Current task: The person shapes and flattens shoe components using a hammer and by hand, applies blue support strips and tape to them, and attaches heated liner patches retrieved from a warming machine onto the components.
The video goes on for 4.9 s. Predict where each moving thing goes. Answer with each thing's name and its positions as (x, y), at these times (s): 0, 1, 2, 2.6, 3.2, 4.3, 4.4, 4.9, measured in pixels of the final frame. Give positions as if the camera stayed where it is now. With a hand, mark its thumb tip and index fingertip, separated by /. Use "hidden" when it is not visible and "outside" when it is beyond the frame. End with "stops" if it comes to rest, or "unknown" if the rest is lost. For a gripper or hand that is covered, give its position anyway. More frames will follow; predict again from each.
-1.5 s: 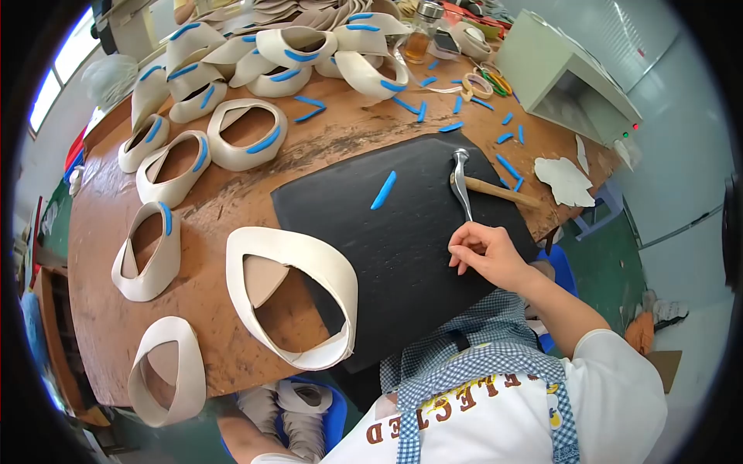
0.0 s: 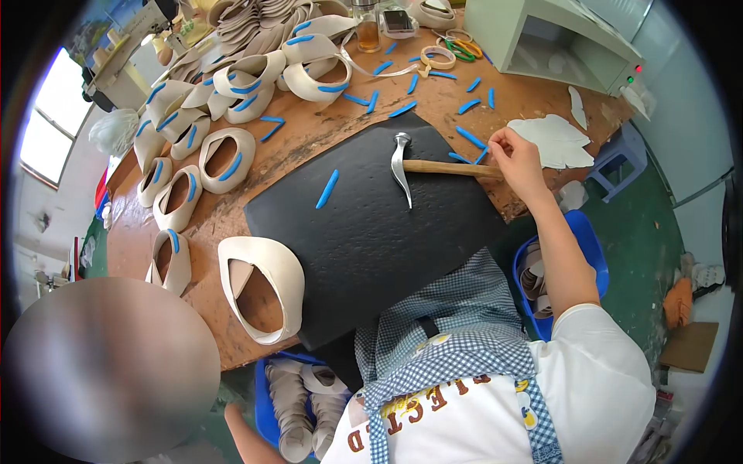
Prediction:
white tape scrap: hidden (348, 397) (326, 415) (282, 396) (275, 404) (311, 368) (288, 356) (287, 378)
green woven sack: hidden (205, 407) (205, 407) (205, 407) (205, 407) (205, 394) (213, 386) (220, 384)
left hand: (244, 399)/(240, 400) (372, 396)/(363, 391) (318, 419)/(307, 416) (303, 399)/(294, 396) (256, 407)/(260, 374) (215, 400)/(209, 397) (246, 396)/(240, 395) (271, 397)/(270, 394)
right hand: (492, 143)/(494, 144) (484, 123)/(484, 116) (297, 407)/(296, 405) (269, 400)/(267, 400) (285, 401)/(269, 400) (320, 352)/(311, 349) (302, 346)/(289, 344) (298, 368)/(283, 371)

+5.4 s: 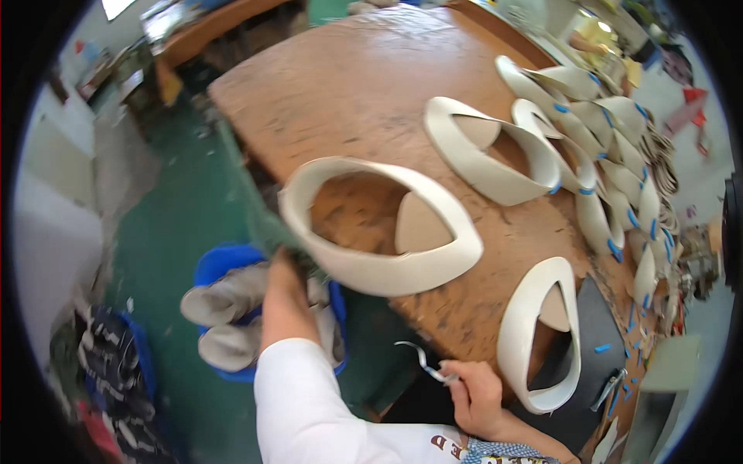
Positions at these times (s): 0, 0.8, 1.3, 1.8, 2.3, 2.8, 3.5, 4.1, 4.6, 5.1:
cream shoe upper: (540, 334) (540, 334) (540, 334) (540, 334) (540, 334) (540, 334) (540, 334) (540, 334) (540, 334) (576, 355)
blue support strip: (602, 348) (602, 348) (602, 348) (602, 348) (602, 348) (602, 348) (602, 348) (602, 348) (602, 345) (617, 425)
white tape scrap: (424, 361) (423, 361) (384, 371) hidden hidden hidden hidden hidden hidden hidden
crumpled white plastic wad: hidden hidden (301, 341) (409, 381) (377, 377) (356, 368) hidden hidden hidden hidden
green woven sack: (262, 209) (254, 221) (274, 248) stops
left hand: (294, 229)/(289, 225) (272, 224)/(273, 218) (277, 368)/(256, 341) (403, 401)/(399, 385) (365, 372)/(357, 348) (356, 386)/(334, 361) (286, 189)/(290, 193) (231, 272)/(232, 267) (528, 424)/(560, 406) (587, 425)/(608, 400)
right hand: (449, 381)/(445, 368) (455, 382)/(449, 369) (396, 365)/(386, 365) (407, 387)/(382, 382) (418, 421)/(413, 394) (402, 434)/(402, 404) (499, 443)/(495, 437) outside/(544, 454) (606, 351)/(612, 347) (622, 428)/(627, 422)

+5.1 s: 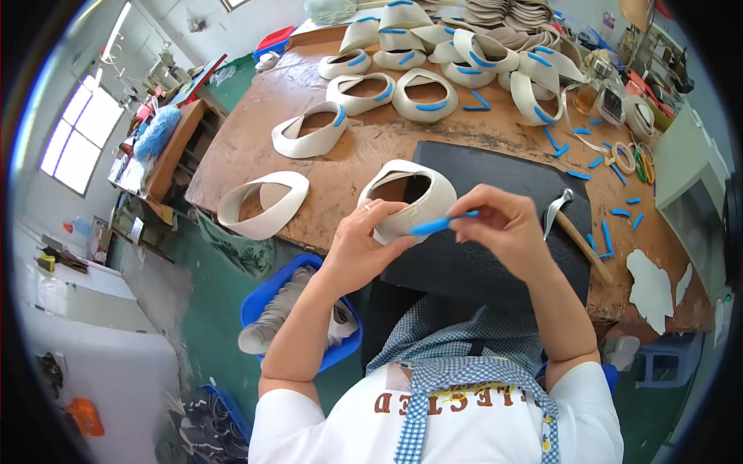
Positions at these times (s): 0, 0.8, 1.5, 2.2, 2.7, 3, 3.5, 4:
cream shoe upper: (406, 200) (398, 202) (394, 204) (254, 131) (249, 136) stops
cream shoe upper: (262, 204) (262, 204) (262, 204) (262, 204) (262, 206) (266, 213) (438, 183) (424, 192)
blue support strip: (441, 224) (403, 222) (398, 224) (267, 148) (257, 128) stops
blue support strip: (591, 242) (591, 242) (591, 242) (591, 242) (591, 242) (591, 242) (570, 231) (546, 274)
blue support strip: (606, 235) (606, 235) (606, 235) (606, 235) (606, 235) (610, 220) (616, 194) (640, 177)
blue support strip: (605, 255) (605, 255) (605, 255) (605, 255) (605, 255) (605, 255) (597, 238) hidden
left hand: (411, 242)/(406, 207) (401, 249)/(402, 218) (388, 236)/(395, 218) (254, 168)/(259, 149) (243, 205)/(238, 201) (264, 236)/(260, 207) (531, 251)/(539, 171) (553, 290)/(560, 274)
right hand: (457, 224)/(453, 213) (414, 225)/(408, 215) (419, 215)/(419, 199) (485, 201)/(480, 182) (615, 253)/(616, 248) (612, 231)/(617, 233) (612, 214)/(615, 212) (635, 184)/(637, 184)

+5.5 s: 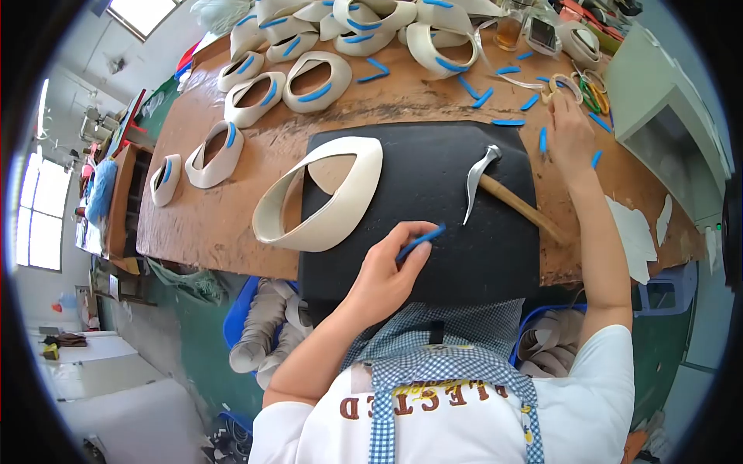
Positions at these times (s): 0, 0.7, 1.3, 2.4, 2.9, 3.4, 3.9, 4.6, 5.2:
cream shoe upper: (318, 194) (318, 194) (370, 194) (375, 184) (374, 187) (369, 186) (364, 154) (371, 176) (371, 176)
blue support strip: (421, 240) (435, 194) (435, 237) (371, 225) (367, 221) (359, 224) (360, 244) (345, 240) (345, 240)
white liner patch: (664, 219) (664, 219) (664, 219) (664, 219) (664, 219) (664, 219) (664, 219) (664, 218) (672, 158)
left hand: (428, 245)/(432, 227) (287, 269)/(278, 217) (356, 293)/(354, 229) (360, 264)/(364, 213) (352, 243)/(356, 219) (343, 244)/(348, 223) (348, 257)/(369, 229) unknown
right hand: (552, 112)/(553, 99) (447, 183)/(444, 183) (458, 230)/(461, 216) (391, 224)/(396, 200) (386, 224)/(390, 202) (387, 225)/(385, 200) (488, 218)/(489, 197) (654, 229)/(659, 236) (672, 172)/(672, 172)

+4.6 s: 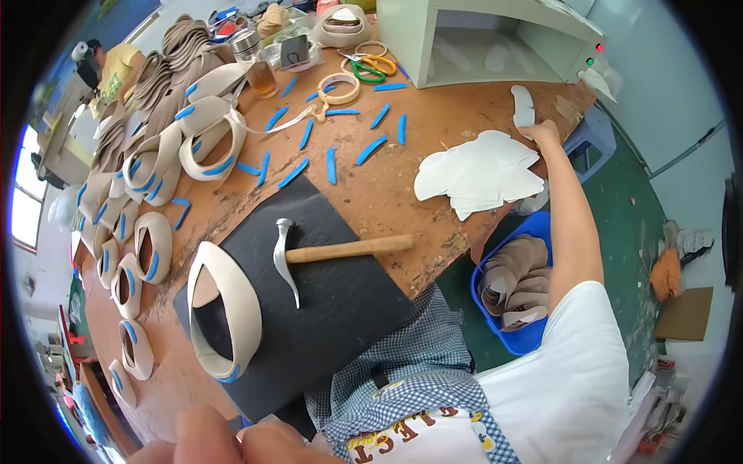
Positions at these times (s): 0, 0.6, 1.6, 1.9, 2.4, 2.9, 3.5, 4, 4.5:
cream shoe upper: (223, 311) (223, 311) (223, 311) (223, 311) (223, 311) (223, 311) (222, 307) (206, 288) (205, 286)
blue support strip: (231, 375) (231, 375) (231, 375) (231, 375) (231, 375) (231, 375) (214, 376) (197, 336) (196, 337)
white liner patch: (522, 108) (491, 48) hidden hidden hidden hidden hidden hidden hidden
white liner patch: hidden hidden (463, 46) (468, 42) (488, 88) (334, 289) (275, 328) (200, 369) (180, 360)
right hand: (519, 128)/(531, 127) (500, 62)/(501, 61) (458, 55)/(463, 53) (467, 51)/(472, 47) (492, 72)/(481, 57) (360, 342)/(330, 332) (280, 332)/(271, 327) (203, 374)/(194, 362) (181, 363)/(177, 350)

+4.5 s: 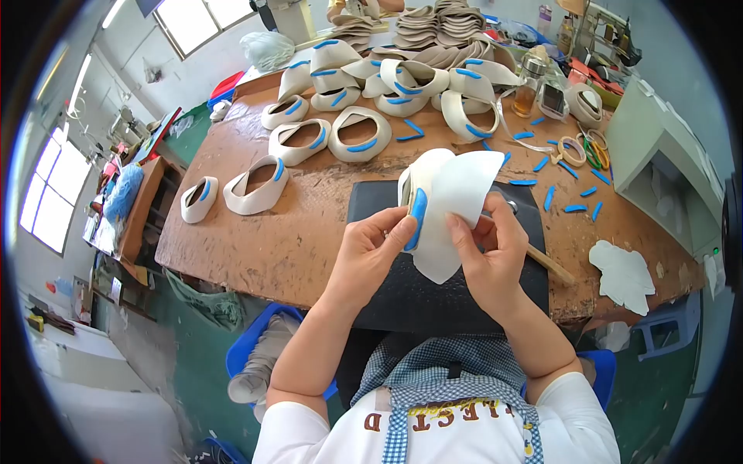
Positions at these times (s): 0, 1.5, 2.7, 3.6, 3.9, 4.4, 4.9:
cream shoe upper: (423, 195) (396, 214) (397, 211) (423, 212) (414, 214) (425, 222) (405, 245)
blue support strip: (416, 218) (375, 244) hidden (436, 251) (438, 255) (453, 257) hidden
white liner patch: (453, 215) (405, 224) (377, 203) (404, 250) (407, 237) (426, 238) (421, 258)
left hand: (414, 221)/(422, 213) (408, 256)/(402, 227) (388, 251)/(401, 225) (396, 258)/(387, 248) (401, 239)/(394, 231) (422, 244)/(398, 228) (394, 222)/(416, 232)
right hand: (453, 218)/(460, 207) (404, 204)/(416, 167) (404, 263)/(394, 205) (425, 269)/(424, 238) (425, 274)/(424, 244) (433, 253)/(432, 238) (432, 242)/(435, 253)

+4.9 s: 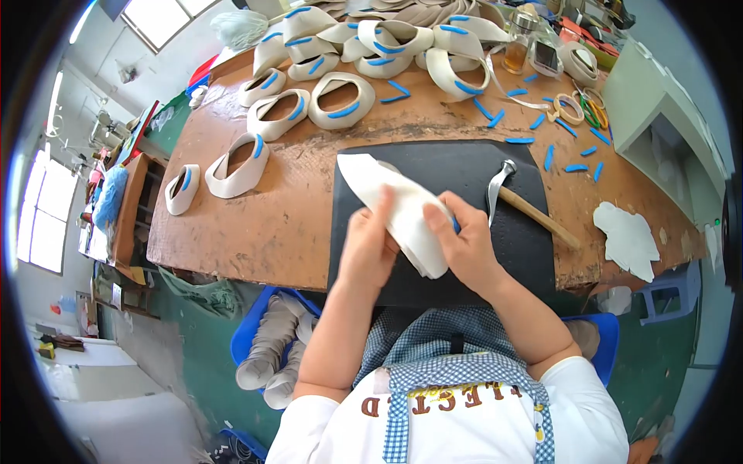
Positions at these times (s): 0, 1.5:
cream shoe upper: (397, 213) (432, 202)
white liner patch: (416, 226) (452, 213)
left hand: (382, 189)/(408, 198) (273, 454)/(254, 422)

